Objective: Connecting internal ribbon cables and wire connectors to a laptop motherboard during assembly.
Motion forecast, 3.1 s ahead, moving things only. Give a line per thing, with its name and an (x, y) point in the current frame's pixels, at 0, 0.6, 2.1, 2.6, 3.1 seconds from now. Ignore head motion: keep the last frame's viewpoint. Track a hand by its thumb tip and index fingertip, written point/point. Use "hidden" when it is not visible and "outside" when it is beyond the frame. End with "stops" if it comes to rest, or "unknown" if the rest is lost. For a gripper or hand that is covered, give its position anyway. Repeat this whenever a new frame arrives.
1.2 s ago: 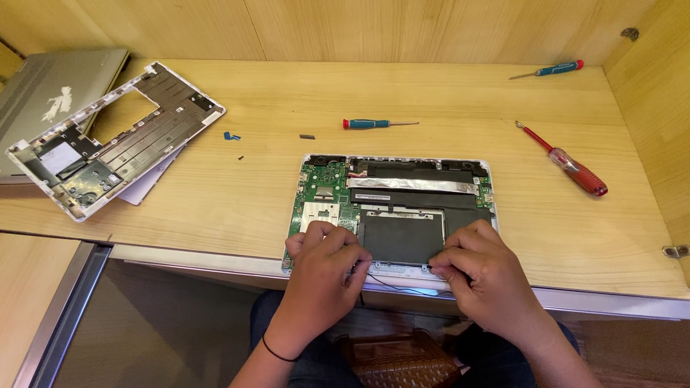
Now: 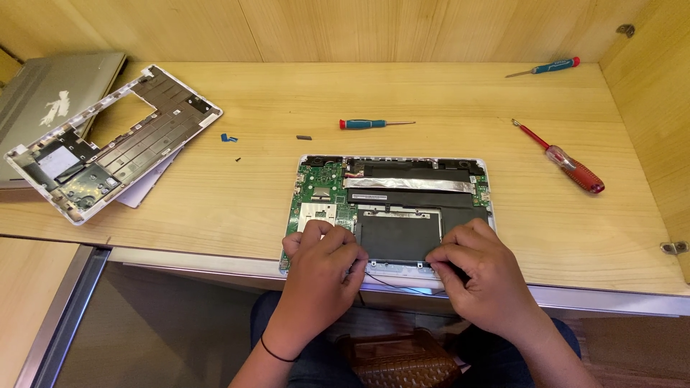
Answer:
left hand: (360, 257)/(360, 263) (359, 256)/(360, 265) (358, 259)/(359, 263) (357, 254)/(359, 253) (355, 238)/(360, 226)

